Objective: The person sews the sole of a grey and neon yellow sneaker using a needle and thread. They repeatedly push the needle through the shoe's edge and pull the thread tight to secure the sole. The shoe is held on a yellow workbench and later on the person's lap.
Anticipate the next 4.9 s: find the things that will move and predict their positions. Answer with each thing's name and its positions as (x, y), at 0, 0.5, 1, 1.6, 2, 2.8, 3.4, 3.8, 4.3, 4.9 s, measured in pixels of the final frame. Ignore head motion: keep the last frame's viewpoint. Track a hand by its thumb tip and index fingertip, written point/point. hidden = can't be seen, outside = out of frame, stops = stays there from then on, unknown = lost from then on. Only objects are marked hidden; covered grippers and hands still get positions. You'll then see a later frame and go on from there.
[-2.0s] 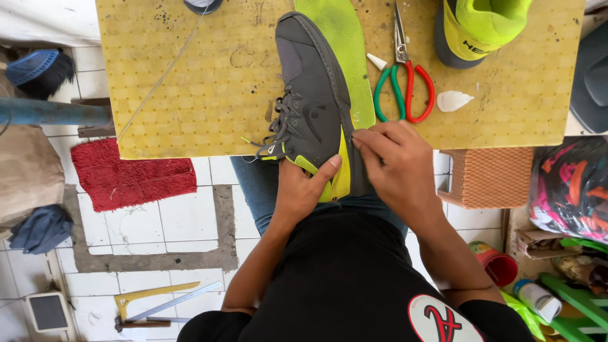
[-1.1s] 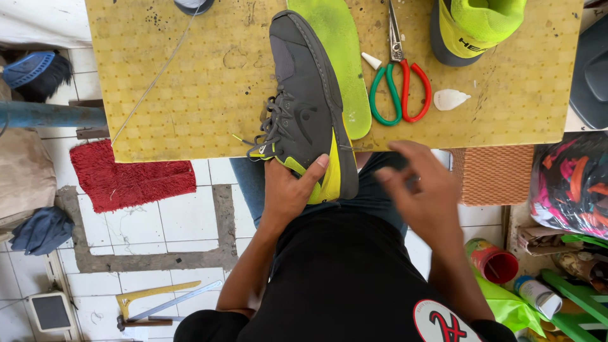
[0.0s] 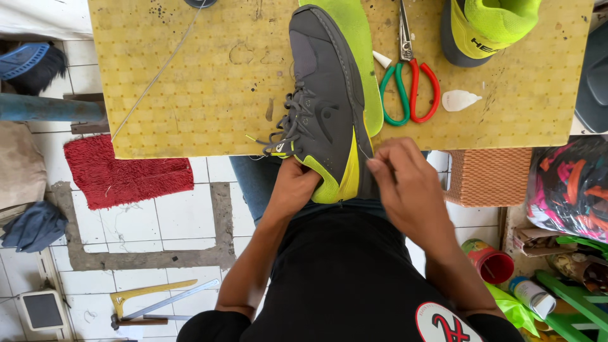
grey sewing thread: (363, 152) (363, 151) hidden hidden hidden (358, 174) (358, 173) (358, 172) (358, 171) (355, 167)
left hand: (331, 162)/(335, 147) (325, 164)/(332, 149) (322, 169)/(330, 154) (337, 182)/(334, 149) (340, 174)/(335, 151) (340, 167)/(331, 148) (340, 167)/(331, 148) (340, 166)/(331, 143) (344, 161)/(333, 138) (345, 156)/(339, 139)
right hand: (374, 154)/(382, 162) (347, 183)/(371, 143) (351, 183)/(371, 157) (367, 197)/(374, 153) (365, 231)/(349, 226) (376, 164)/(361, 157) (376, 163)/(360, 157) (376, 162)/(360, 157) (364, 164)/(362, 161) (377, 155)/(356, 152)

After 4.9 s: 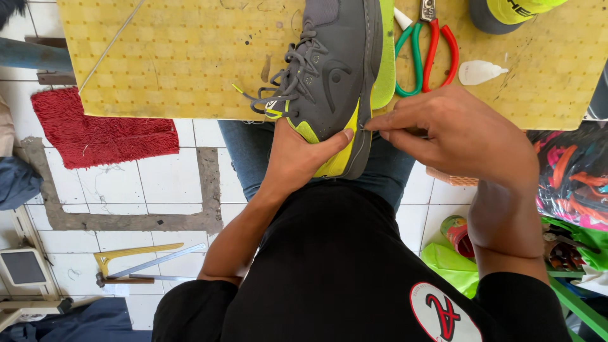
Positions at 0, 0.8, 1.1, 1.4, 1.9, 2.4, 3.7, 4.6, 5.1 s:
sewing needle (awl): (369, 128) (367, 131) (366, 131) (364, 130) (366, 130) (356, 131) hidden hidden hidden
left hand: (353, 129)/(347, 109) (350, 128)/(344, 111) (349, 128)/(343, 110) (350, 128)/(344, 113) (349, 130)/(341, 103) (352, 131)/(341, 106) (327, 160)/(327, 160) (334, 123)/(345, 116) (334, 125)/(348, 115)
right hand: (389, 131)/(365, 126) (384, 136)/(364, 129) (386, 134)/(362, 129) (381, 134)/(368, 127) (377, 133)/(363, 130) (365, 133)/(369, 136) (387, 131)/(390, 139) (379, 133)/(382, 134) (392, 139)/(378, 137)

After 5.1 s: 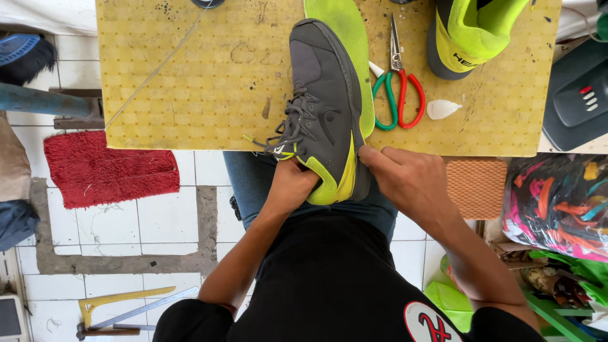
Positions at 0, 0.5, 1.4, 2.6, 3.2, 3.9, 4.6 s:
sewing needle (awl): hidden (370, 157) (378, 141) hidden hidden hidden hidden
grey sewing thread: hidden (361, 157) (370, 147) (357, 167) (386, 172) (373, 159) hidden
left hand: (324, 154)/(335, 145) (319, 159)/(329, 148) (325, 160)/(335, 145) (324, 161)/(334, 150) (315, 172)/(321, 174) (328, 161)/(340, 154) (316, 175)/(325, 168)
right hand: (372, 161)/(360, 160) (383, 158)/(380, 166) (379, 137)/(375, 134) (359, 162)/(354, 166) (475, 207)/(469, 225) (355, 177)/(378, 140) (382, 158)/(380, 161)

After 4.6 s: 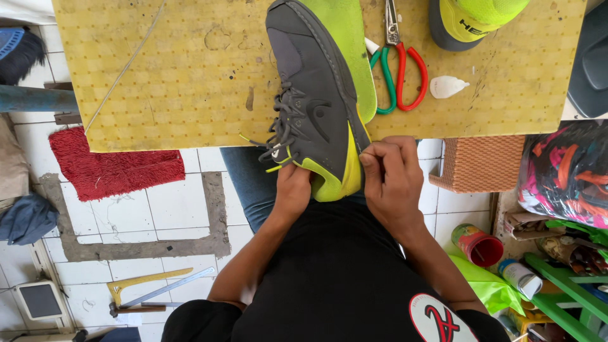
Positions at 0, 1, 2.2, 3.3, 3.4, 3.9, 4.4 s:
grey and neon yellow sneaker: (316, 103) (313, 103) (305, 90) (305, 96) stops
left hand: (310, 162)/(320, 154) (317, 167)/(321, 146) (324, 165)/(313, 124) (325, 161)/(319, 132) (325, 160)/(318, 130) (328, 161)/(318, 131) (332, 157)/(321, 133)
right hand: (372, 149)/(371, 152) (344, 183)/(372, 172) (380, 158)/(410, 128) (357, 155)/(346, 147) (355, 154)/(345, 148) (358, 154)/(347, 150) (355, 153)/(347, 144)

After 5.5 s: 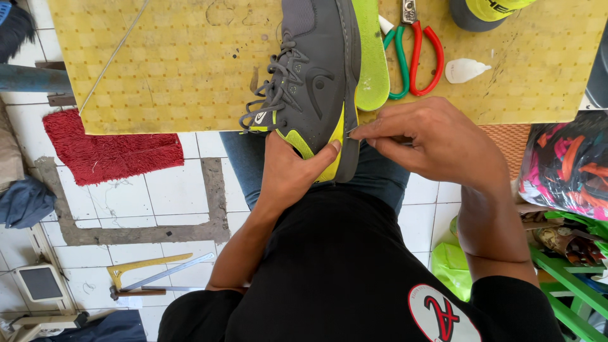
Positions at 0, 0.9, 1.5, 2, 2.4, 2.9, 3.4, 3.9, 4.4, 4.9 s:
sewing needle (awl): (354, 138) hidden hidden hidden hidden hidden hidden hidden hidden (415, 129)
left hand: (336, 139)/(331, 126) (332, 152)/(326, 125) (292, 139)/(305, 122) (326, 136)/(331, 115) (330, 148)/(340, 138) (325, 154)/(312, 165) (298, 134)/(304, 129) (327, 142)/(341, 128) (328, 144)/(342, 140) (332, 144)/(337, 129)
right hand: (373, 142)/(350, 135) (358, 139)/(362, 147) (375, 138)/(375, 145) (361, 144)/(371, 149) (370, 146)/(373, 149) (368, 144)/(373, 148) (361, 144)/(365, 147) (367, 142)/(365, 146) (367, 144)/(368, 150) (426, 126)/(417, 124)

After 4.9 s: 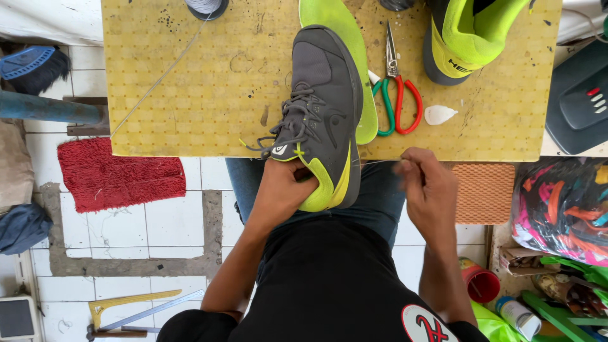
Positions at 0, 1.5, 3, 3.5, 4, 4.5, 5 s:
grey and neon yellow sneaker: (323, 118) (319, 124) (300, 141) (297, 143) (300, 137) (305, 127) (296, 128)
grey sewing thread: (372, 162) (387, 185) hidden hidden hidden (340, 177) hidden
left hand: (328, 168)/(332, 157) (317, 168)/(321, 155) (301, 187)/(316, 186) (307, 189)/(315, 181) (313, 196)/(316, 180) (326, 212)/(324, 172) (314, 191)/(311, 176)
right hand: (406, 159)/(399, 157) (426, 191)/(423, 192) (343, 187)/(335, 164) (343, 189)/(359, 186) (345, 188)/(358, 183) (341, 192)/(346, 187) (342, 254)/(329, 250)

